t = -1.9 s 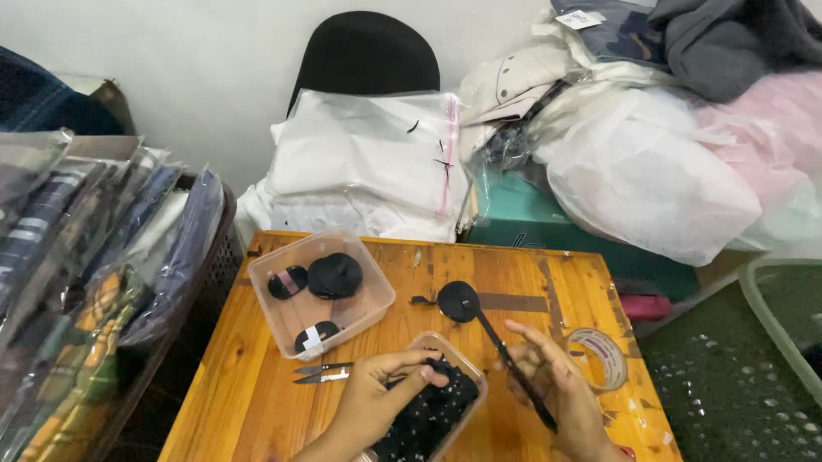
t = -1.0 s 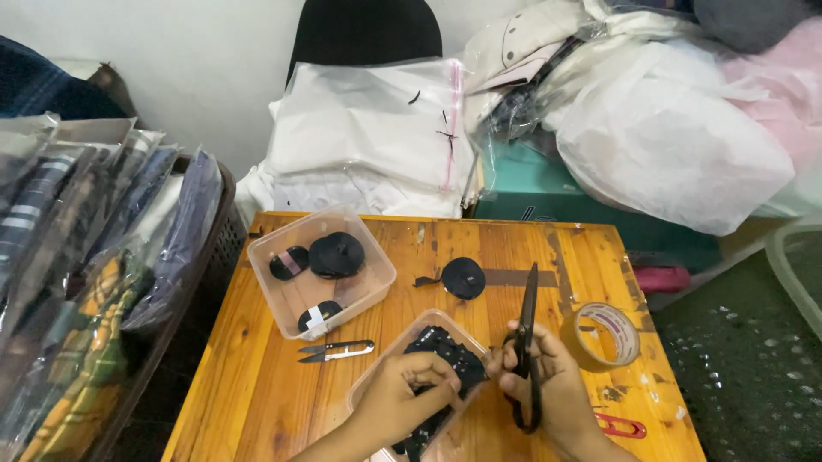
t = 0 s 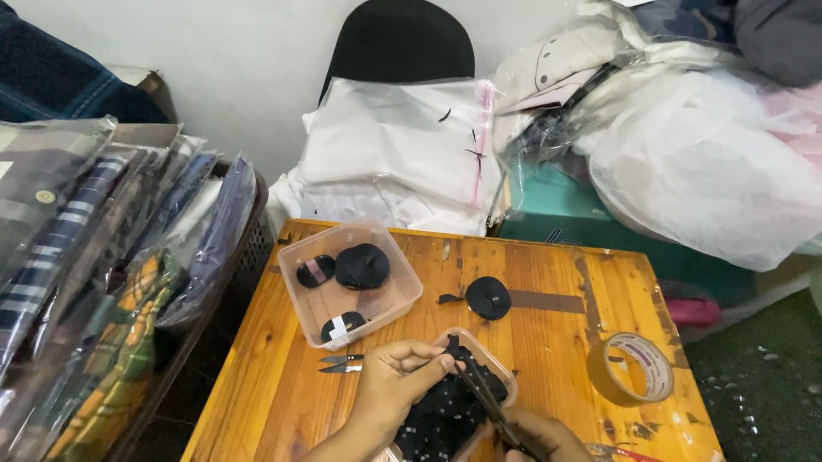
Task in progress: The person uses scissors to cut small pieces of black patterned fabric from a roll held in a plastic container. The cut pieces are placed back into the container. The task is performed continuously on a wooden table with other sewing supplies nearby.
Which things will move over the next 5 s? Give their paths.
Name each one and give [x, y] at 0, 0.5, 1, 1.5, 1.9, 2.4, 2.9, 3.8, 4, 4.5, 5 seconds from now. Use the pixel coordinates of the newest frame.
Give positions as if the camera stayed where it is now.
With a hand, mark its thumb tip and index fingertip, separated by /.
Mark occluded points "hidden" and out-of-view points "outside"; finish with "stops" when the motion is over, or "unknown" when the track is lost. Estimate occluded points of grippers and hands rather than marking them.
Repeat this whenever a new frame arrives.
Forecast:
large black scissors: [496, 413] [501, 419] [499, 420] [501, 419] [512, 409] [551, 401] [561, 402] [507, 419] [505, 419] [528, 406] [558, 403]
long black label strip: [450, 355] [450, 356] [451, 364] [453, 364] [452, 362] [492, 421] [472, 389] [427, 422] [428, 423] [422, 427] [454, 429]
left hand: [449, 359]/[449, 357] [440, 354]/[445, 358] [451, 362]/[454, 369] [449, 363]/[456, 371] [450, 360]/[457, 368] [499, 424]/[498, 435] [472, 389]/[475, 392] [462, 375]/[467, 382] [463, 374]/[468, 379] [461, 378]/[468, 378] [491, 424]/[492, 431]
right hand: [501, 446]/[481, 429] [502, 449]/[483, 430] [499, 443]/[482, 434] [496, 434]/[479, 436] [503, 425]/[486, 425] [505, 420]/[520, 380] [568, 450]/[529, 387] [511, 435]/[488, 442] [502, 429]/[489, 443] [507, 439]/[504, 388] [516, 415]/[530, 383]

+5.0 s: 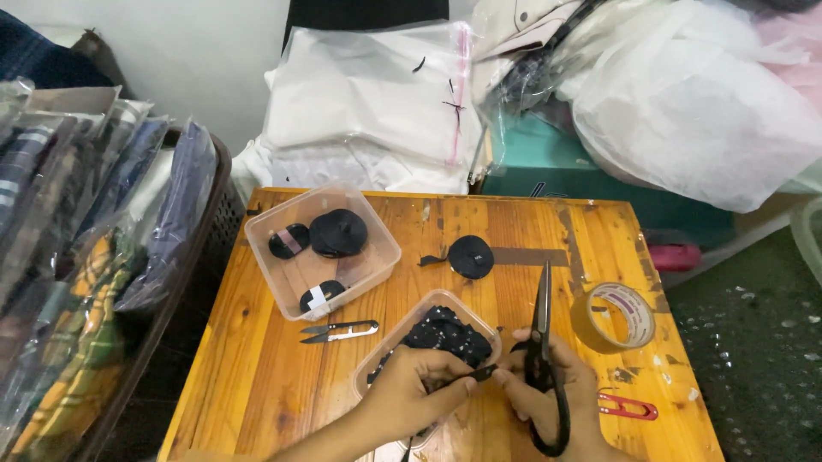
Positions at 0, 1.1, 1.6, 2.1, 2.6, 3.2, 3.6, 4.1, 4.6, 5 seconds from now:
large black scissors: [541, 355] [485, 385] [487, 382] [491, 380] [523, 363] [536, 359] [487, 387] [488, 385] [491, 383] [526, 360]
long black label strip: [437, 389] [383, 401] [380, 407] [381, 405] [430, 407] [388, 412] [377, 402] [381, 414] [382, 414] [429, 396]
left hand: [473, 381]/[474, 388] [424, 323]/[443, 330] [428, 328]/[443, 328] [425, 326]/[441, 327] [472, 390]/[479, 337] [449, 355]/[456, 360] [426, 327]/[433, 324] [442, 337]/[451, 351] [442, 338]/[452, 348] [473, 382]/[473, 398]
right hand: [499, 370]/[513, 338] [473, 401]/[466, 396] [475, 391]/[471, 400] [475, 394]/[479, 394] [483, 385]/[491, 350] [527, 402]/[508, 341] [485, 404]/[465, 395] [483, 396]/[471, 401] [474, 394]/[478, 399] [480, 386]/[495, 347]

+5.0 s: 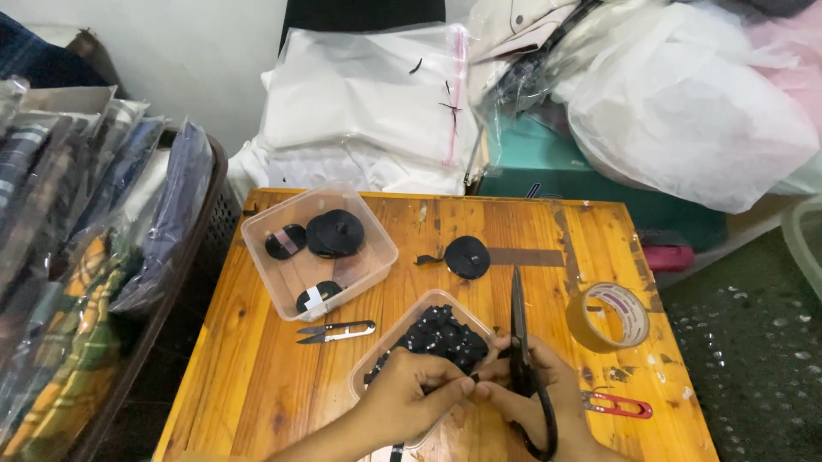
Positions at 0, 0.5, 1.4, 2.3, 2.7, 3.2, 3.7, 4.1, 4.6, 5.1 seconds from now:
large black scissors: [523, 359] [539, 360] [486, 384] [489, 380] [520, 361] [540, 340] [478, 389] [482, 389] stops
long black label strip: [426, 395] [387, 413] [377, 401] [382, 406] [415, 400] [422, 383] [368, 394] [377, 401] [381, 405] [381, 407]
left hand: [471, 382]/[471, 397] [445, 343]/[450, 351] [419, 319]/[431, 323] [437, 335]/[448, 343] [463, 377]/[460, 391] [464, 373]/[467, 385] [413, 317]/[428, 317] [431, 332]/[440, 347] stops
right hand: [477, 385]/[492, 346] [529, 401]/[511, 346] [482, 416]/[471, 403] [474, 390]/[486, 406] [482, 388]/[491, 342] [500, 356]/[511, 325] [487, 450]/[451, 395] [481, 412]/[458, 407] [473, 390]/[468, 402] [466, 396]/[473, 409]

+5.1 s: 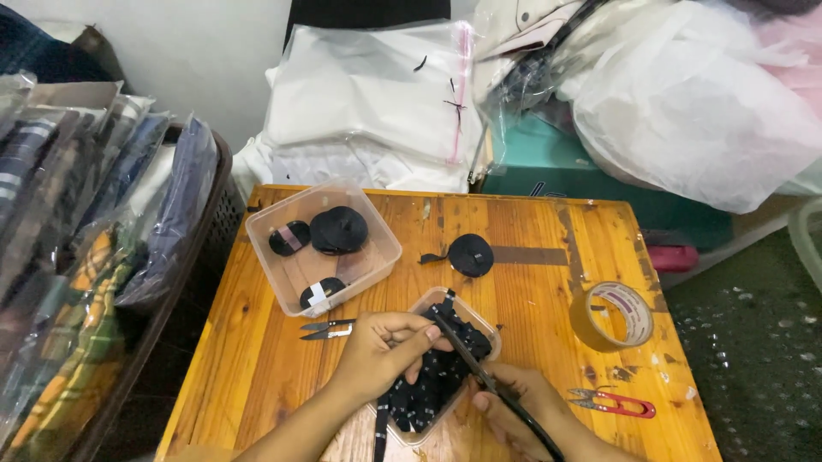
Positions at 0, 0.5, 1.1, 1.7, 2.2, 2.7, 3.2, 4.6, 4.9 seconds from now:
large black scissors: [488, 382] [526, 362] [537, 352] [488, 381] [487, 378] [489, 381] [528, 359] [487, 380] [487, 377]
long black label strip: [385, 402] [428, 397] [385, 410] [371, 402] [385, 404] [382, 406] [427, 400] [380, 406] [380, 406]
left hand: [438, 331]/[449, 341] [475, 387]/[470, 406] [452, 352]/[460, 354] [426, 319]/[439, 318] [439, 330]/[451, 327] [438, 329]/[448, 327] [482, 394]/[468, 405] [437, 334]/[440, 326] [438, 333]/[443, 327]
right hand: [470, 392]/[477, 405] [483, 390]/[494, 346] [503, 383]/[512, 337] [479, 397]/[461, 395] [481, 386]/[462, 408] [471, 387]/[480, 403] [483, 386]/[497, 345] [486, 394]/[467, 398] [479, 388]/[473, 396]

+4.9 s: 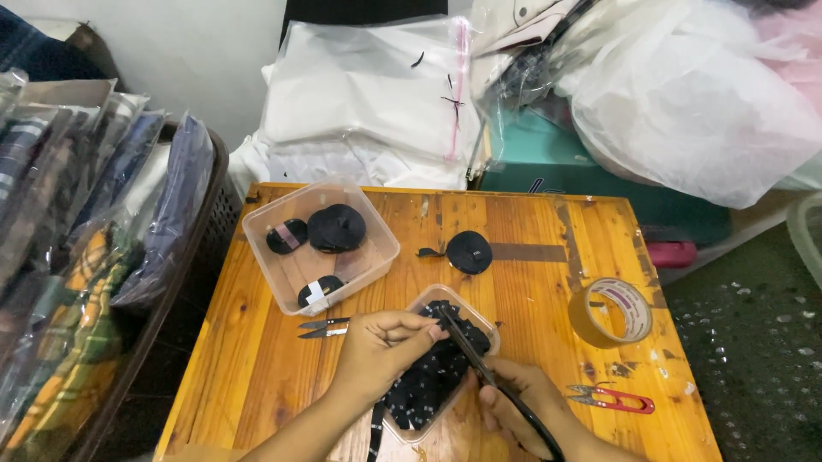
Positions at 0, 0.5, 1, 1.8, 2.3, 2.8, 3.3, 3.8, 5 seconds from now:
large black scissors: [487, 375] [504, 363] [524, 349] [528, 346] [518, 350] [524, 355] [501, 342] [518, 331] [511, 370]
long black label strip: [380, 406] [381, 409] [408, 434] hidden hidden [456, 376] [448, 345] [416, 380] [391, 361]
clear tub of cut black labels: [430, 362] [430, 362] [430, 362] [430, 362] [422, 380] [427, 376] [406, 392] stops
left hand: [438, 332]/[442, 325] [442, 334]/[445, 345] [455, 347]/[463, 341] [437, 264]/[441, 272] [451, 298]/[443, 312] [471, 382]/[472, 365] [446, 346]/[448, 360] [460, 354]/[460, 366] [423, 326]/[425, 318]
right hand: [479, 386]/[474, 394] [481, 388]/[476, 354] [483, 370]/[493, 338] [489, 355]/[501, 331] [483, 365]/[490, 337] [484, 376]/[496, 344] [474, 358]/[480, 325] [491, 343]/[504, 308] [497, 413]/[470, 363]

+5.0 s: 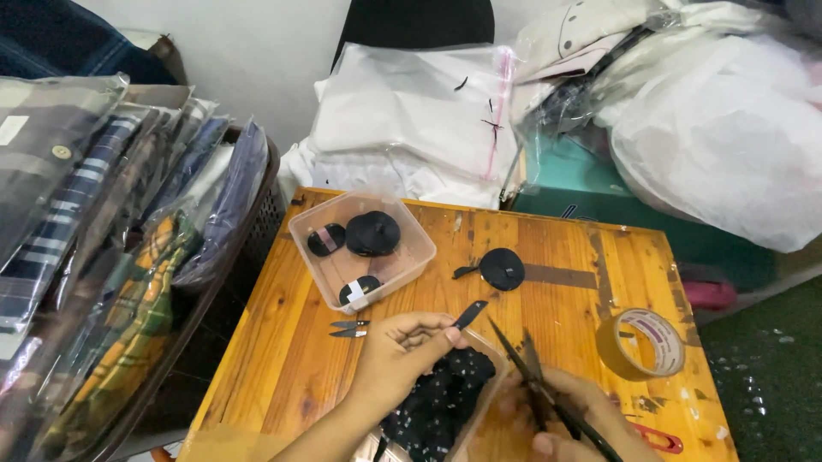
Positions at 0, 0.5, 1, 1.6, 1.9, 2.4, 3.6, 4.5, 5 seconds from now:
large black scissors: [539, 388] [515, 391] [516, 390] [523, 390] [552, 343] [490, 297] [539, 347] [513, 391] [530, 386]
long black label strip: [424, 366] [429, 394] [432, 394] [434, 395] [377, 425] [342, 410] [395, 418] [410, 423] [408, 423]
clear tub of cut black labels: [437, 404] [437, 404] [437, 404] [437, 404] [437, 404] [437, 404] [463, 352] [479, 349] [479, 349]
left hand: [457, 335]/[459, 328] [476, 351]/[484, 353] [479, 350]/[486, 355] [473, 353]/[478, 351] [454, 333]/[456, 325] [403, 371]/[406, 372] [461, 351]/[463, 357] [471, 354]/[477, 355] [469, 359]/[474, 360]
right hand: [525, 427]/[498, 378] [507, 399]/[496, 415] [501, 393]/[514, 425] [503, 396]/[510, 410] [521, 355]/[532, 314] [489, 300]/[481, 278] [515, 392]/[507, 325] [504, 398]/[494, 410] [513, 416]/[506, 375]

